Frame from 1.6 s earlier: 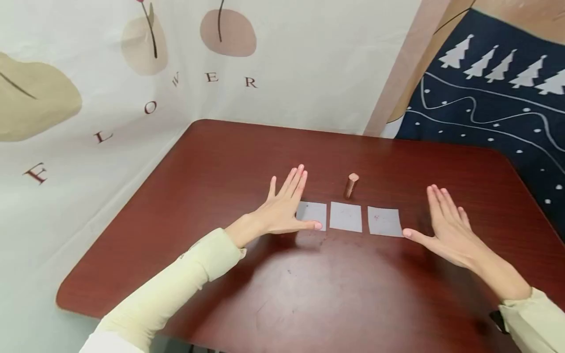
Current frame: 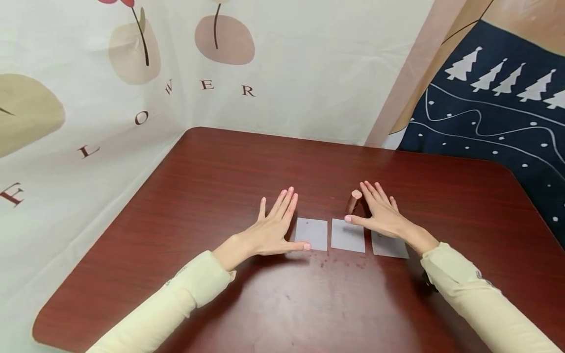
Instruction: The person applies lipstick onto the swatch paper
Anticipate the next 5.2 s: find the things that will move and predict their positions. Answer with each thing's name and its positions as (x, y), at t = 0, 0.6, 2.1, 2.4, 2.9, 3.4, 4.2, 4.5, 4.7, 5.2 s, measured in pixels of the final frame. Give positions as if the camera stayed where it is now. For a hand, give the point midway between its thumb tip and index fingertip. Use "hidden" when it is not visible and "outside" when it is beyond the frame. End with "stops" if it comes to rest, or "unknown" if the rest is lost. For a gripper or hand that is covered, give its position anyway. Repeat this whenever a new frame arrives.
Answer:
rose-gold lipstick tube: (352, 206) (351, 201) (398, 223) (405, 232) (401, 231) (387, 226) (375, 251) (368, 252) (369, 254) (370, 245)
rose-gold lipstick cap: (355, 198) (351, 193) (306, 200) (325, 197) (344, 204) stops
left hand: (295, 219) (293, 218) (301, 204) (318, 201) (341, 204) (376, 222) (363, 233) (361, 235) (360, 233) (363, 229)
right hand: (347, 201) (335, 202) (389, 240) (384, 240) (381, 243) (373, 241) (361, 258) (364, 264) (363, 261) (365, 250)

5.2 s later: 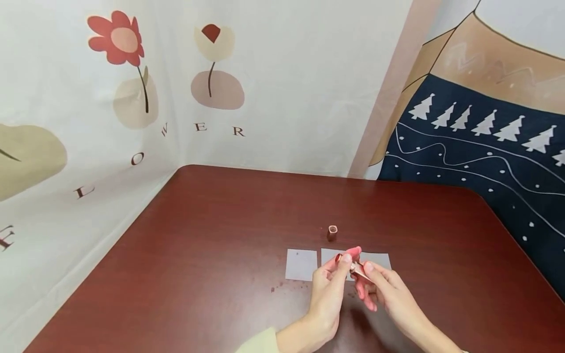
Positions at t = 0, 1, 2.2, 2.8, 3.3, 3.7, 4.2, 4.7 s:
rose-gold lipstick tube: (355, 269) (351, 267) (320, 243) (315, 245) (313, 244) (313, 246) (313, 249) (312, 251)
left hand: (348, 253) (345, 250) (288, 257) unknown
right hand: (351, 274) (349, 272) (310, 247) (304, 247) stops

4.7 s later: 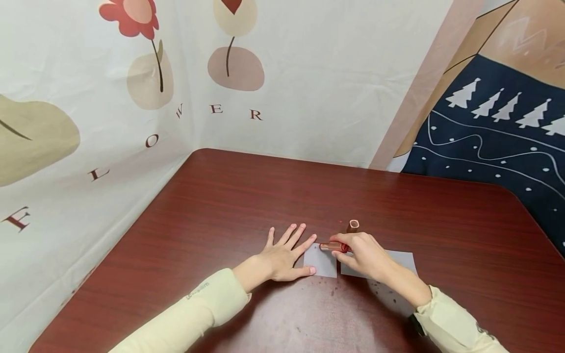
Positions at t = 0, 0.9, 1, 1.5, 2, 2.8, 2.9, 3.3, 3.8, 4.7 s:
right hand: (323, 247) (324, 251) (324, 251) (324, 252) (325, 253) (325, 254) (325, 254) (325, 255) stops

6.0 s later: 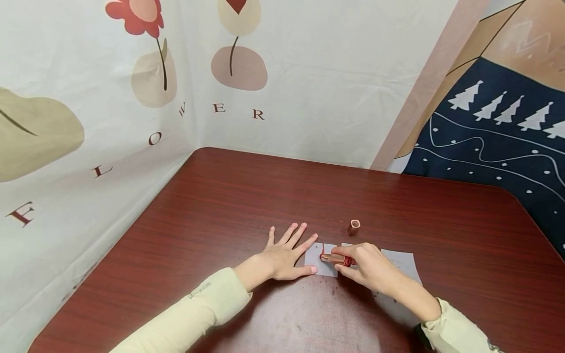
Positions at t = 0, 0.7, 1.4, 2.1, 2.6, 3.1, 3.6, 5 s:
rose-gold lipstick tube: (336, 259) (337, 261) (337, 262) (336, 264) (336, 265) (337, 266) stops
right hand: (325, 261) (325, 263) (325, 265) (325, 267) (325, 269) stops

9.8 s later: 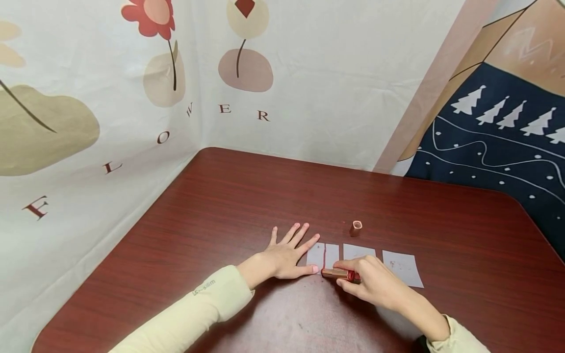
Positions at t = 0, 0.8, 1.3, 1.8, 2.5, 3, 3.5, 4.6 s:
rose-gold lipstick tube: (339, 274) (339, 274) (339, 276) (340, 278) (385, 259) (405, 262) (396, 248) (380, 244)
right hand: (327, 276) (328, 276) (327, 278) (328, 280) (372, 260) (391, 263) (385, 250) (369, 247)

